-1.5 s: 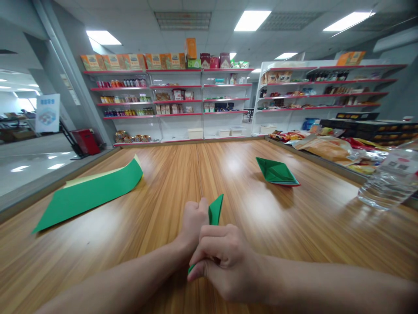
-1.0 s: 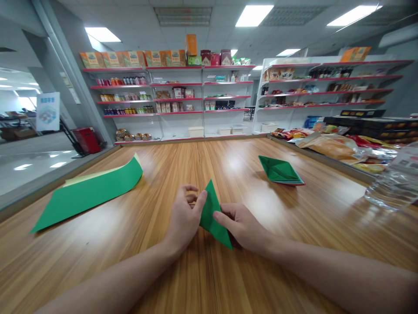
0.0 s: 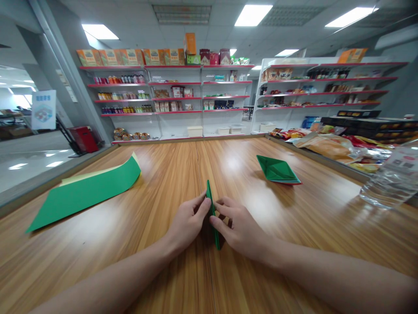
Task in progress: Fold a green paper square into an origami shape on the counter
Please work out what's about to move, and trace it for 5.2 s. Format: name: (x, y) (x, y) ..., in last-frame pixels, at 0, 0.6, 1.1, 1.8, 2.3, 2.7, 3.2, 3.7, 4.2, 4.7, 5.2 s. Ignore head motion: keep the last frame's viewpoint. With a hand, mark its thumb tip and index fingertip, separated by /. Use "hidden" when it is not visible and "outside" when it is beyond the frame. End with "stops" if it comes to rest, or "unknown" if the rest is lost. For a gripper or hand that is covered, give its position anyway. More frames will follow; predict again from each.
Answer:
folded green origami paper: (214, 215) (210, 215) (208, 214) (210, 206) (211, 211) (210, 214) (212, 218) (218, 232) (216, 202) (214, 202) (212, 202)
left hand: (212, 200)/(220, 196) (214, 203)/(219, 200) (212, 202)/(217, 193) (206, 197)/(212, 186) (212, 206)/(217, 187) (207, 194)/(219, 210) (212, 201)/(208, 221) (222, 207)/(222, 230) (207, 194)/(211, 207) (215, 206)/(217, 193) (214, 207)/(202, 198)
right hand: (213, 218)/(208, 218) (212, 216)/(210, 221) (212, 218)/(206, 196) (220, 205)/(209, 194) (214, 216)/(214, 182) (209, 220)/(210, 192) (212, 215)/(218, 233) (224, 197)/(231, 220) (221, 201)/(212, 206) (210, 219)/(213, 193) (211, 215)/(220, 202)

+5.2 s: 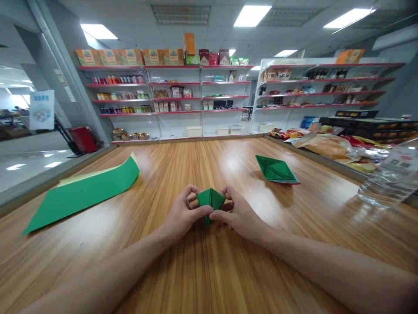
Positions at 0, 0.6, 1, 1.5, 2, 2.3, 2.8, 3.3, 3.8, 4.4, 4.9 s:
folded green origami paper: (210, 202) (213, 200) (212, 200) (214, 198) (213, 209) (213, 220) (210, 223) (208, 228) (208, 227) (209, 211) (211, 207)
left hand: (212, 207)/(200, 198) (215, 220)/(203, 208) (213, 219)/(206, 214) (210, 210)/(202, 178) (214, 210)/(213, 200) (210, 203)/(207, 209) (208, 196)/(201, 213) (209, 198)/(201, 219) (204, 188)/(195, 214) (208, 200)/(209, 208) (210, 205)/(211, 196)
right hand: (210, 215)/(219, 202) (214, 215)/(219, 216) (212, 221)/(213, 214) (211, 216)/(221, 196) (209, 217)/(211, 211) (208, 222)/(217, 226) (208, 225)/(214, 233) (205, 230)/(223, 253) (206, 227)/(221, 240) (214, 206)/(221, 228) (216, 199)/(219, 218)

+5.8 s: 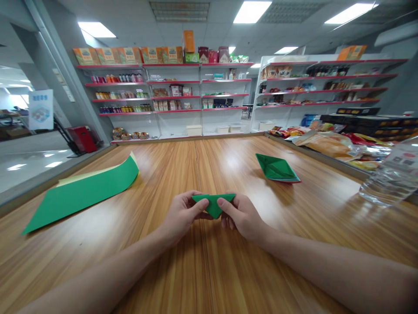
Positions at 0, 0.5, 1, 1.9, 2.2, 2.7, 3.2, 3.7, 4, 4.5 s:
folded green origami paper: (214, 204) (213, 206) (210, 215) (210, 228) (207, 218) (213, 227) (213, 231) (214, 223) (220, 206) (214, 200)
left hand: (210, 201)/(209, 202) (210, 201)/(204, 207) (206, 191)/(189, 218) (213, 202)/(200, 227) (206, 192)/(198, 219) (210, 196)/(199, 223) (215, 200)/(202, 227) (212, 201)/(209, 227) (214, 213)/(221, 204) (205, 198)/(209, 216)
right hand: (218, 198)/(220, 211) (216, 202)/(218, 215) (204, 223)/(215, 247) (215, 207)/(227, 230) (201, 225)/(216, 250) (197, 252)/(214, 282) (199, 260)/(218, 281) (217, 200)/(226, 224) (228, 195)/(235, 206) (225, 190)/(234, 216)

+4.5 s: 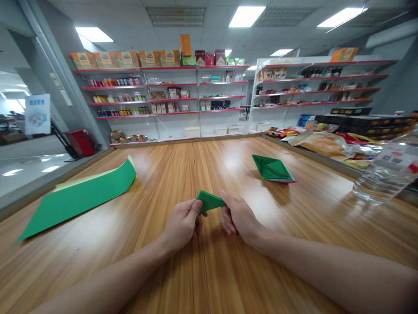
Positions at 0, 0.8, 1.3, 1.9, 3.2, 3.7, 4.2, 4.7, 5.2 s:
folded green origami paper: (210, 201) (201, 229) (203, 224) (206, 207) (206, 207) (205, 210) stops
left hand: (201, 200)/(206, 217) (201, 195)/(196, 221) (205, 196)/(202, 220) (208, 204)/(205, 200) (204, 198)/(212, 206) (202, 200)/(212, 210) (198, 204)/(201, 204) (202, 201)/(201, 207) (202, 199)/(198, 213)
right hand: (221, 191)/(229, 217) (203, 218)/(215, 245) (208, 206)/(220, 237) (213, 196)/(214, 197) (211, 207)/(204, 205) (215, 217)/(198, 200) (206, 220)/(213, 227) (206, 220)/(213, 228) (207, 219)/(216, 229)

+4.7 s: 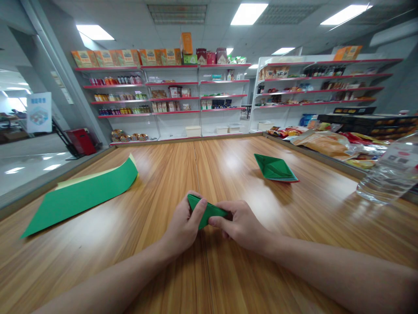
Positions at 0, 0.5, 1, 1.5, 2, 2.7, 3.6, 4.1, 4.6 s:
folded green origami paper: (207, 212) (207, 212) (205, 204) (205, 204) (206, 205) (213, 225) (210, 201) (209, 202) (201, 218)
left hand: (206, 201)/(204, 206) (205, 199)/(201, 213) (202, 193)/(203, 203) (204, 194)/(208, 200) (206, 197)/(205, 201) (217, 216)/(212, 227) (200, 190)/(194, 207) (197, 189)/(189, 206) (196, 186)/(184, 212)
right hand: (209, 219)/(216, 228) (210, 219)/(219, 229) (216, 201)/(222, 219) (217, 201)/(220, 218) (211, 212)/(216, 223) (214, 207)/(223, 216) (215, 199)/(221, 214) (219, 196)/(228, 215) (207, 215)/(217, 240)

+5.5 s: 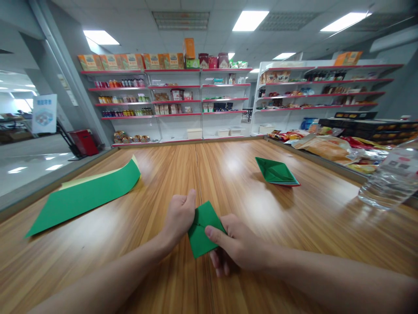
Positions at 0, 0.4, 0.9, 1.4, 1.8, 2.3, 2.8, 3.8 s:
folded green origami paper: (205, 229) (206, 244) (215, 203) (205, 197) (213, 209) (211, 212) stops
left hand: (198, 189)/(189, 211) (202, 197)/(195, 215) (209, 201)/(207, 215) (199, 193)/(193, 209) (206, 195)/(209, 193) (213, 206)/(216, 203) (216, 203)/(215, 201) (212, 197)/(210, 199)
right hand: (204, 228)/(216, 263) (208, 242)/(220, 288) (216, 203)/(218, 228) (221, 200)/(218, 178) (218, 202)/(222, 212) (219, 202)/(215, 201) (218, 199)/(216, 203) (219, 198)/(219, 204)

